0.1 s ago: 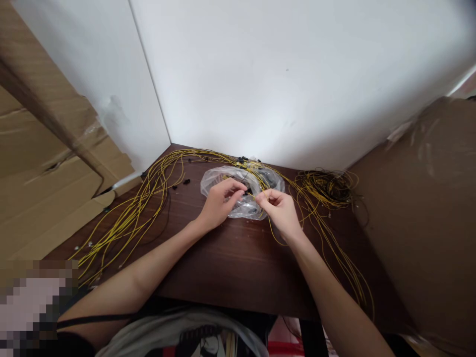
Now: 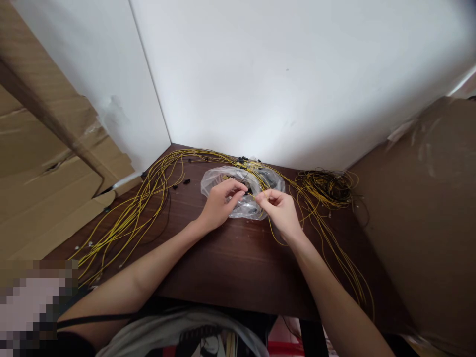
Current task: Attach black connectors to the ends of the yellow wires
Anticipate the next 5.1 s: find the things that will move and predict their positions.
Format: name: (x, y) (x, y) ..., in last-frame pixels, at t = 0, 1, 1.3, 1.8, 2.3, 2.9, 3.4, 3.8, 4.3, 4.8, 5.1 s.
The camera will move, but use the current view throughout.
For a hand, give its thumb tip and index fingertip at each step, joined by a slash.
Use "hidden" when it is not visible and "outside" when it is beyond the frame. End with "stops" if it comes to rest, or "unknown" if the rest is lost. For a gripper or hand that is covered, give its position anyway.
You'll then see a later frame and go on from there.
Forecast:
thin yellow wire: (273, 234) (273, 235) (273, 235) (273, 235) (273, 235) (273, 236) (271, 233) (270, 232) (268, 233) (272, 233) (247, 185)
small black connector: (246, 192) (247, 195) (247, 195) (247, 197) (246, 197) (248, 199) (248, 197) (249, 197) (250, 196) (250, 197) (264, 190)
left hand: (245, 193)/(248, 192) (246, 197)/(251, 196) (246, 198)/(251, 196) (248, 201)/(253, 198) (246, 200)/(251, 198) (248, 202)/(253, 200) (248, 200)/(251, 198) (249, 200)/(252, 197) (250, 200)/(252, 197) (250, 200)/(252, 202) (224, 170)/(227, 173)
right hand: (257, 198)/(257, 203) (259, 203)/(258, 205) (259, 203)/(258, 206) (259, 203)/(258, 205) (255, 201)/(256, 205) (253, 201)/(255, 206) (254, 199)/(254, 197) (252, 200)/(254, 197) (252, 199)/(252, 196) (251, 199)/(251, 199) (265, 192)/(264, 194)

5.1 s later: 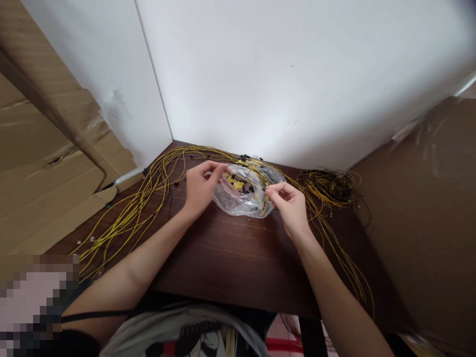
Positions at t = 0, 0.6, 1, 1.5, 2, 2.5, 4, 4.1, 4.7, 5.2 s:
thin yellow wire: (249, 182) (255, 192) (257, 194) (254, 190) (253, 193) (258, 195) (252, 187) (251, 187) (266, 210) (249, 191)
small black connector: (266, 188) (262, 190) (254, 193) (263, 188) (259, 192) (254, 194) (262, 190) (261, 191) (253, 193) (252, 195)
left hand: (226, 167)/(229, 170) (244, 188)/(249, 196) (252, 196)/(252, 203) (246, 187)/(248, 185) (248, 192)/(249, 197) (250, 196)/(253, 197) (241, 185)/(242, 186) (242, 186)/(244, 186) (247, 195)/(252, 187) (244, 192)/(246, 185)
right hand: (267, 190)/(267, 192) (262, 191)/(262, 192) (258, 194)/(256, 191) (265, 190)/(263, 190) (262, 191)/(261, 191) (258, 194)/(257, 192) (262, 192)/(261, 191) (261, 193)/(261, 192) (256, 195)/(256, 194) (253, 198)/(252, 196)

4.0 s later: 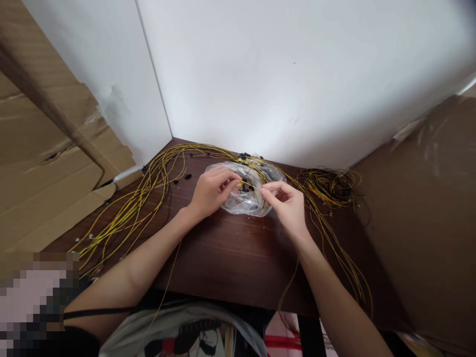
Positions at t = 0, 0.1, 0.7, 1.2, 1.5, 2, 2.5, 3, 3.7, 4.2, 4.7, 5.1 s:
thin yellow wire: (251, 185) (251, 185) (265, 209) (249, 190) (244, 188) (243, 184) (182, 220) (184, 232) (185, 231) (171, 222) (167, 223) (167, 222)
small black connector: (262, 188) (260, 189) (252, 191) (252, 193) (251, 194) (253, 192) (257, 192) (261, 189) (258, 189) stops
left hand: (240, 183)/(242, 184) (241, 185)/(244, 184) (247, 193)/(252, 186) (243, 190)/(246, 183) (236, 181)/(238, 182) (237, 180)/(237, 182) (248, 195)/(256, 191) (227, 171)/(230, 171) (228, 173)/(234, 167) (248, 194)/(251, 193) (246, 192)/(247, 193) (246, 192)/(244, 195)
right hand: (262, 191)/(261, 190) (261, 191)/(260, 190) (255, 193)/(256, 193) (253, 196)/(252, 194) (252, 197)/(250, 194) (254, 196)/(252, 192) (257, 195)/(255, 193) (262, 190)/(259, 190) (260, 190)/(257, 189) (258, 192)/(254, 188) (255, 198)/(256, 188) (254, 195)/(255, 188)

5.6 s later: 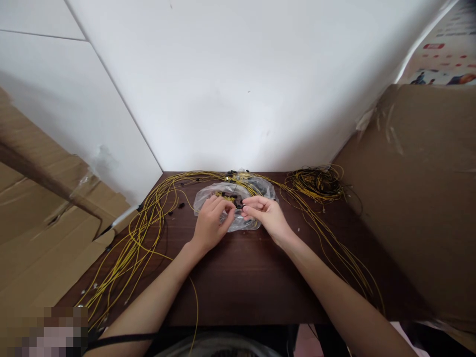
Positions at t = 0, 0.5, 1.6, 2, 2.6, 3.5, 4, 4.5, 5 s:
left hand: (234, 211)/(235, 211) (237, 212)/(240, 208) (238, 211)/(241, 207) (238, 212)/(239, 208) (238, 213)/(240, 210) (234, 209)/(235, 208) (220, 201)/(221, 202) (219, 200)/(219, 201) (222, 203)/(224, 202)
right hand: (243, 209)/(243, 203) (244, 208)/(242, 207) (245, 210)/(243, 212) (245, 213)/(242, 216) (245, 214)/(242, 218) (239, 211)/(240, 207) (235, 213)/(229, 206) (231, 220)/(228, 208) (236, 216)/(232, 208)

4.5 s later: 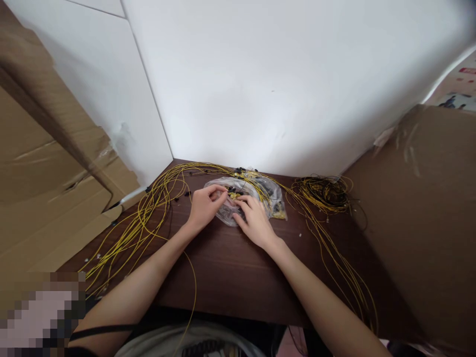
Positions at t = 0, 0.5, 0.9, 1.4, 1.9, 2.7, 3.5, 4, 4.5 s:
left hand: (227, 193)/(227, 194) (229, 196)/(231, 195) (230, 197)/(233, 196) (232, 199)/(235, 198) stops
right hand: (235, 214)/(233, 202) (240, 211)/(238, 203) (242, 210)/(238, 203) (248, 211)/(239, 208) (246, 211)/(242, 206) (250, 208)/(244, 206) (252, 209)/(246, 200) (249, 209)/(245, 208) (254, 202)/(247, 202)

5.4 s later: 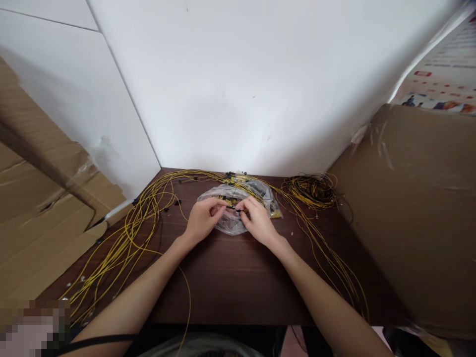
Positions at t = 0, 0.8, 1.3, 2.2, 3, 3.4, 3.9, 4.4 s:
left hand: (224, 207)/(228, 207) (227, 209)/(228, 209) (227, 210)/(229, 208) (233, 213)/(235, 207) (234, 212)/(234, 209) (232, 209)/(232, 208) (234, 214)/(234, 212) (232, 209)/(231, 210)
right hand: (245, 213)/(236, 210) (243, 207)/(238, 206) (240, 209)/(235, 206) (240, 210)/(235, 210) (238, 210)/(233, 209) (239, 209)/(231, 208) (238, 209)/(233, 207) (244, 201)/(243, 201)

